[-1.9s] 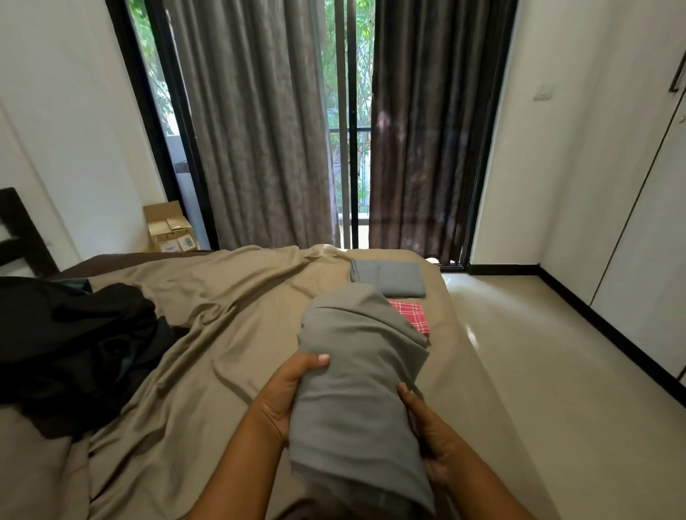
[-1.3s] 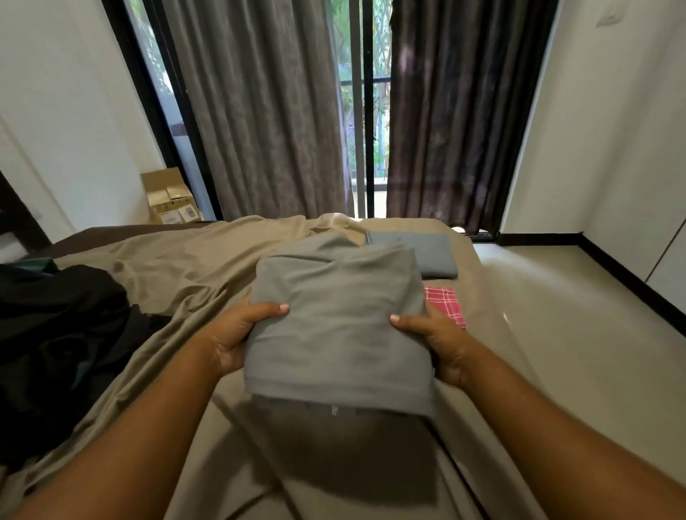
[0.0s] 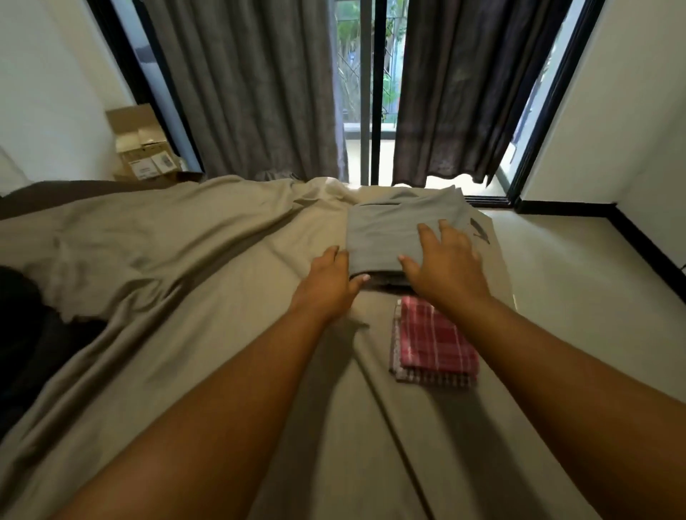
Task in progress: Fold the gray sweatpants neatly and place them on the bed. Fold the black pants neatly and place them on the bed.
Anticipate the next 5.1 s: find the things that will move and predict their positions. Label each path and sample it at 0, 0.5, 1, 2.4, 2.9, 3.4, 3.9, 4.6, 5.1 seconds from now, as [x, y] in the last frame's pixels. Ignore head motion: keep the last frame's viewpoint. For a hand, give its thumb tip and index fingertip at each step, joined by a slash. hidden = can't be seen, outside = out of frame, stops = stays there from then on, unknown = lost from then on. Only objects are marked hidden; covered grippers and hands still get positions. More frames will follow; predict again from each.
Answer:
black pants: [32, 348] [32, 348] [32, 348] [14, 414] [217, 437] [320, 450] [317, 438] [305, 456] [336, 428]
left hand: [363, 273]/[341, 248] outside outside outside outside outside [263, 513]/[312, 491] outside/[350, 516] [204, 494]/[230, 478]
right hand: [398, 254]/[421, 223] outside/[73, 494] outside outside outside outside outside [416, 462]/[411, 452] [481, 465]/[505, 406]

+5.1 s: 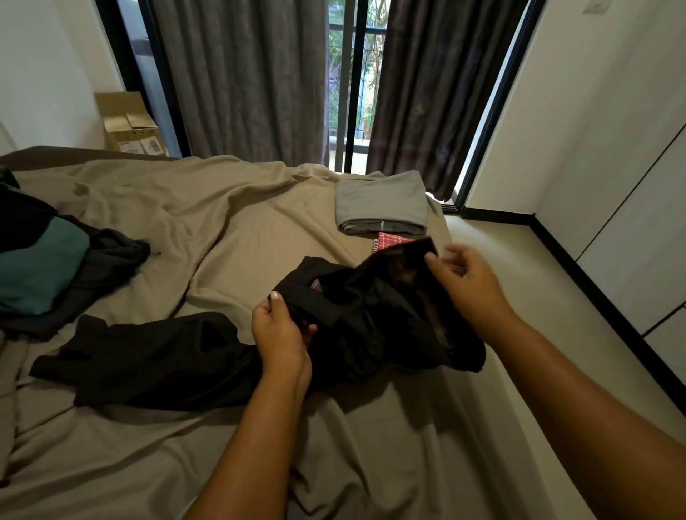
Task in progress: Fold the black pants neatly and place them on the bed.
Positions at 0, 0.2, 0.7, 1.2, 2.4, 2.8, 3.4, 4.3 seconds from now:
black pants: [327, 332] [309, 341] [331, 335] [331, 337] [341, 332] [344, 377] stops
left hand: [274, 292]/[285, 292] [356, 304]/[322, 279] [349, 342]/[341, 332] [316, 305]/[323, 322] [189, 236]/[214, 229] [306, 437]/[326, 358] [367, 337]/[356, 345] [390, 412]/[403, 408]
right hand: [427, 256]/[440, 247] [407, 332]/[403, 308] [421, 340]/[423, 301] [476, 314]/[459, 304] [490, 279]/[494, 245] [431, 406]/[412, 369] [377, 429]/[363, 406] [403, 432]/[406, 427]

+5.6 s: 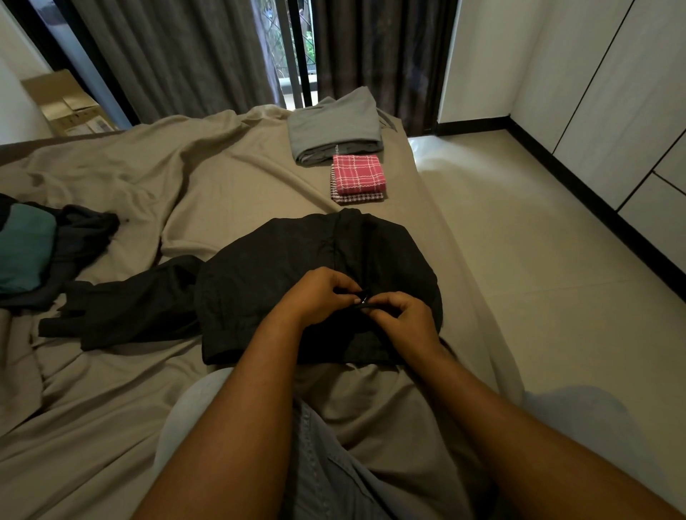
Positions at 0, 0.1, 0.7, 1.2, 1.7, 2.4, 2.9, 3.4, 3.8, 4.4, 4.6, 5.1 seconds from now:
black pants: [311, 279] [310, 279] [311, 282] [309, 292] [291, 258] outside outside outside outside outside outside outside
left hand: [356, 296]/[363, 292] [355, 297]/[364, 292] [345, 327]/[361, 304] [239, 359]/[265, 305] [145, 198]/[170, 189] unknown
right hand: [368, 310]/[366, 302] [368, 310]/[367, 303] [371, 310]/[366, 300] [412, 343]/[397, 311] [434, 225]/[433, 189] unknown

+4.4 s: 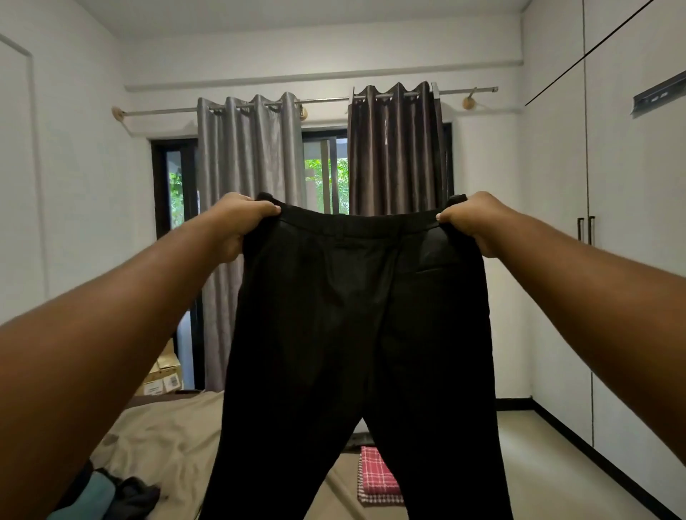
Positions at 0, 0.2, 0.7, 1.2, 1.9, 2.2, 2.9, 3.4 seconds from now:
black pants: [362, 381] [373, 384] [389, 385] [422, 387] [447, 384] [448, 393] [416, 394] [360, 422]
left hand: [281, 211]/[278, 215] [329, 210]/[318, 211] [371, 189]/[380, 196] [367, 231]/[363, 211] [378, 277]/[372, 263] [402, 267]/[375, 266] [398, 222]/[372, 225] [349, 243]/[340, 222]
right hand: [433, 220]/[447, 217] [410, 221]/[414, 218] [370, 195]/[364, 201] [437, 204]/[413, 184] [456, 220]/[433, 202] [454, 229]/[433, 229] [418, 207]/[417, 191] [357, 293]/[350, 290]

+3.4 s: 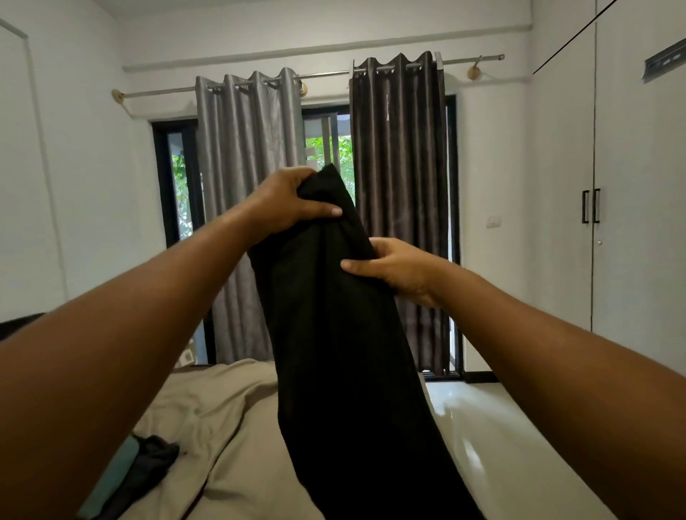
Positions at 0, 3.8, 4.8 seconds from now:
black pants: [348, 375] outside outside
left hand: [337, 214]/[329, 195] outside outside
right hand: [345, 261]/[340, 259] outside/[363, 500] outside

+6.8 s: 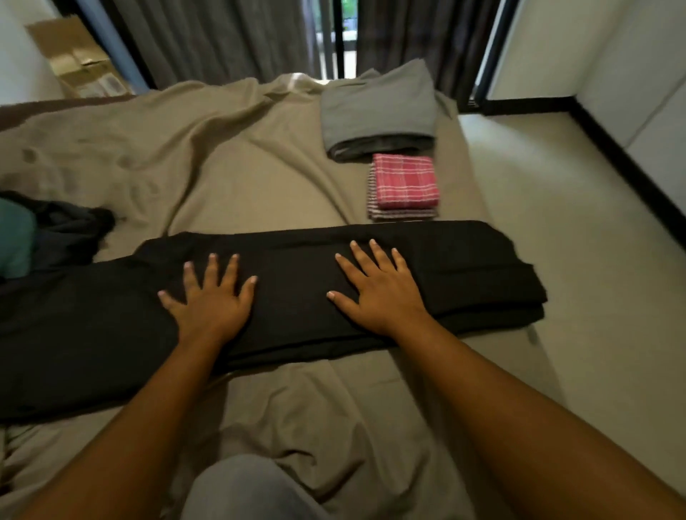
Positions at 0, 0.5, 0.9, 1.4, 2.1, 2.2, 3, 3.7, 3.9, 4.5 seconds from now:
black pants: [273, 300] [273, 300] [298, 287] [297, 285] [287, 298] [287, 298] [287, 298] [252, 298] [245, 299] [257, 300]
left hand: [252, 277]/[232, 257] [478, 318]/[469, 274] [504, 308]/[499, 290] [513, 324]/[503, 282] [421, 345]/[418, 315] [434, 353]/[433, 319] [107, 367]/[49, 354] [17, 354]/[23, 365] outside outside
right hand: [331, 290]/[341, 251] [479, 289]/[500, 262] [537, 281]/[541, 279] [527, 283]/[522, 291] [482, 297]/[490, 262] [447, 321]/[443, 282] [180, 364]/[166, 321] [154, 377]/[146, 338] [155, 376]/[147, 338] [139, 361]/[150, 320]

